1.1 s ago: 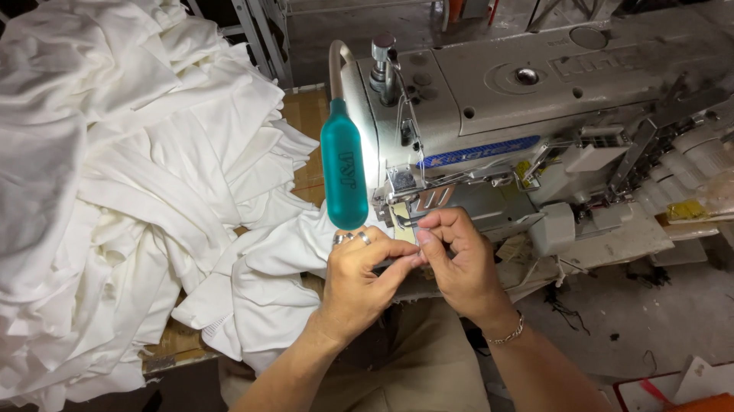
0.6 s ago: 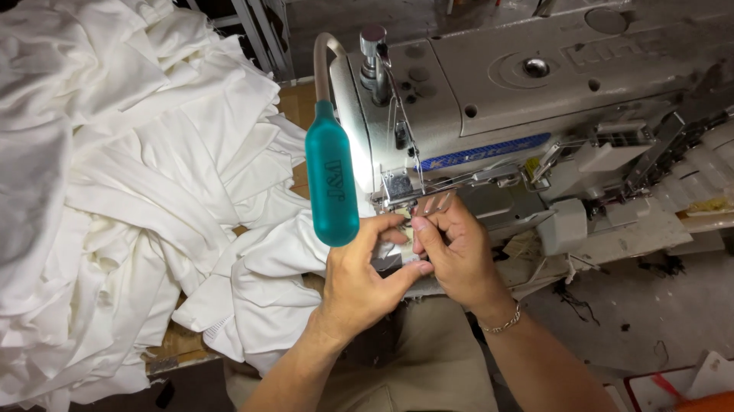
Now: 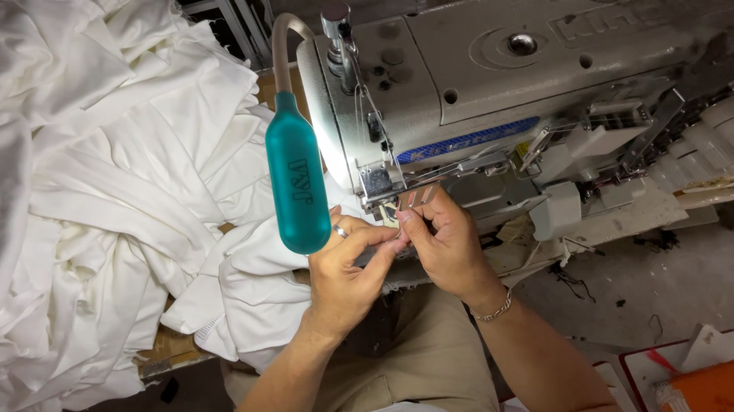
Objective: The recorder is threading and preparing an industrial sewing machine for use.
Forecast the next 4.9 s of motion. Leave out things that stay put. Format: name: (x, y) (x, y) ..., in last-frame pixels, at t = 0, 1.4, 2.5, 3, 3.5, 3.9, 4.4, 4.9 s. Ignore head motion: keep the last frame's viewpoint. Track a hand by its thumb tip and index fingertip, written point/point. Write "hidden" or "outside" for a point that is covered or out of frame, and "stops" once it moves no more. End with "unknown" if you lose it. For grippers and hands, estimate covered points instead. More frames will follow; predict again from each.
white sewing thread: (399, 232) hidden hidden (401, 260) (398, 273) (401, 273) (403, 289) (404, 281)
left hand: (407, 241)/(399, 229) (370, 204)/(364, 215) (368, 200)/(361, 207) (392, 277)/(389, 243) (373, 213)/(304, 171) (357, 187)/(324, 166) (384, 279)/(378, 259) (466, 356)/(466, 358)
right hand: (400, 203)/(403, 224) (383, 196)/(400, 218) (385, 195)/(394, 209) (409, 276)/(415, 267) (416, 301)/(420, 295) (420, 305)/(422, 302) (431, 348)/(435, 338) (412, 276)/(415, 265)

